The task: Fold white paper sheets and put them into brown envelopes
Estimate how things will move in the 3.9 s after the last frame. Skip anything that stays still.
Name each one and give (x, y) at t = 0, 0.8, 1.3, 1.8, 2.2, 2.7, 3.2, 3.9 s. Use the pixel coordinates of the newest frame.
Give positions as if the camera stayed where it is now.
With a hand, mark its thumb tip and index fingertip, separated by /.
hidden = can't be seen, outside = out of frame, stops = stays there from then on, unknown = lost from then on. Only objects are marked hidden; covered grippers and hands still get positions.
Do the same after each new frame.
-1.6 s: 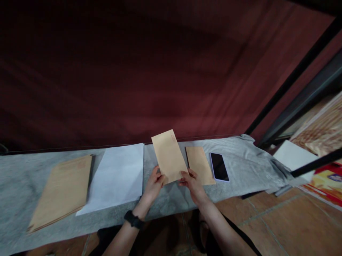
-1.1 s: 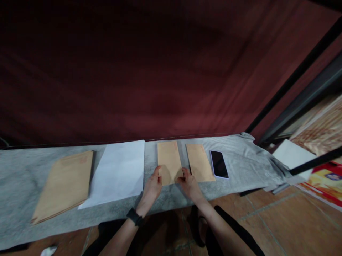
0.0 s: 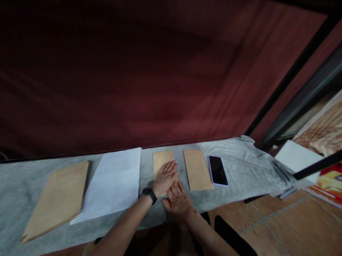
left hand: (176, 173)/(177, 166) (175, 179)/(176, 168) (180, 200)/(181, 187) (187, 210)/(182, 194) (186, 213)/(183, 195) (188, 216)/(181, 195) (190, 215)/(185, 192) (188, 212)/(180, 192)
right hand: (162, 202)/(165, 185) (176, 188)/(173, 195) (175, 180)/(171, 181) (166, 187)/(164, 179) (163, 171)/(167, 161) (163, 182)/(167, 170) (157, 173)/(155, 165) (167, 175)/(169, 165)

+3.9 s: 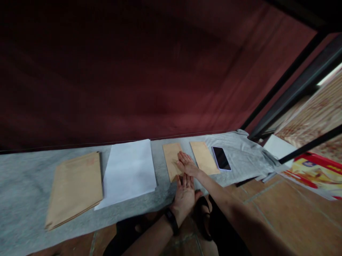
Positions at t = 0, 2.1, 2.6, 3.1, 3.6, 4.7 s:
small brown envelope: (174, 161) (181, 153) (176, 163) stops
left hand: (201, 191)/(192, 176) (172, 162)/(166, 158) (174, 177)/(167, 164) unknown
right hand: (178, 163)/(178, 155) (185, 163)/(183, 162) (187, 166)/(183, 162) (177, 176)/(173, 167) (178, 178)/(175, 168) (187, 175)/(185, 176)

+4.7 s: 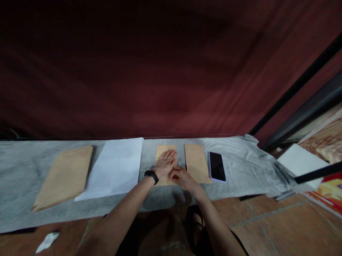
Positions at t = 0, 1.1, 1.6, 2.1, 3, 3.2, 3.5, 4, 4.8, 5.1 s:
left hand: (175, 161)/(176, 154) (164, 184)/(166, 184) (162, 182)/(166, 180) (159, 181)/(163, 180) (171, 206)/(170, 185) (168, 205)/(169, 186) (169, 208)/(165, 185) (166, 205)/(164, 184) (162, 202)/(165, 184) (163, 199)/(165, 184)
right hand: (173, 180)/(170, 182) (173, 183)/(173, 184) (171, 181)/(169, 182) (170, 201)/(167, 184) (174, 198)/(172, 183) (167, 201)/(167, 185) (169, 202)/(170, 185) (168, 202)/(167, 186) (166, 199)/(167, 184) (168, 198)/(172, 181)

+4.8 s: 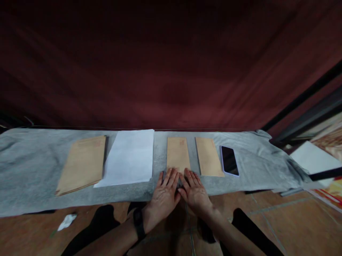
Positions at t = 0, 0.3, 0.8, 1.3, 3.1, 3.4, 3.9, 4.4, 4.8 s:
small brown envelope: (178, 155) (178, 155) (178, 155) (178, 155) (182, 154) (191, 143) (185, 154) (180, 155) (180, 156)
left hand: (176, 192)/(178, 175) (177, 189)/(178, 175) (183, 170)/(186, 160) (186, 153)/(187, 144) (181, 169)/(177, 161) (197, 164)/(192, 156) (182, 166)/(176, 155) (173, 167)/(171, 155) (182, 169)/(182, 161)
right hand: (180, 189)/(181, 175) (182, 189)/(185, 172) (181, 187)/(186, 173) (176, 187)/(183, 171) (185, 182)/(186, 170) (194, 170)/(190, 167) (187, 173)/(182, 180) (186, 179)/(184, 167) (183, 185)/(184, 170)

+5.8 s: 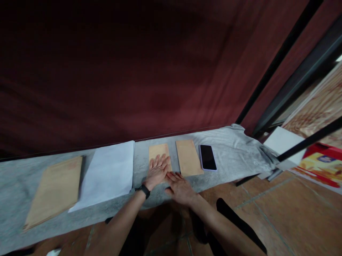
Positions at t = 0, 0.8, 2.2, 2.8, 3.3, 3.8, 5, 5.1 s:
left hand: (166, 166)/(169, 159) (169, 180)/(168, 168) (176, 191)/(174, 177) (181, 201)/(175, 186) (179, 200)/(176, 183) (178, 203)/(176, 186) (154, 189)/(159, 178) (154, 187)/(159, 176)
right hand: (164, 189)/(163, 178) (181, 169)/(180, 162) (171, 171)/(169, 173) (158, 178)/(155, 171) (154, 169)/(155, 159) (153, 164)/(158, 153) (172, 184)/(171, 178) (173, 182)/(173, 178)

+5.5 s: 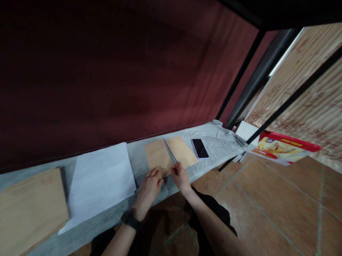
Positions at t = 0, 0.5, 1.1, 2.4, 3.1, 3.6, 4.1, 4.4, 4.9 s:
small brown envelope: (159, 159) (170, 152) (179, 150) stops
left hand: (160, 179)/(162, 172) (170, 166)/(164, 160) (180, 162)/(177, 157) (182, 166)/(177, 157) (180, 165)/(178, 157) (180, 167)/(179, 157) (180, 170)/(182, 160) (177, 168)/(176, 159) (137, 186)/(129, 179)
right hand: (172, 170)/(173, 168) (188, 156)/(190, 158) (192, 161)/(193, 155) (190, 160)/(190, 160) (189, 161)/(190, 162) (189, 162)/(189, 162) (188, 162)/(190, 160) (190, 160)/(191, 155) (181, 169)/(177, 165)

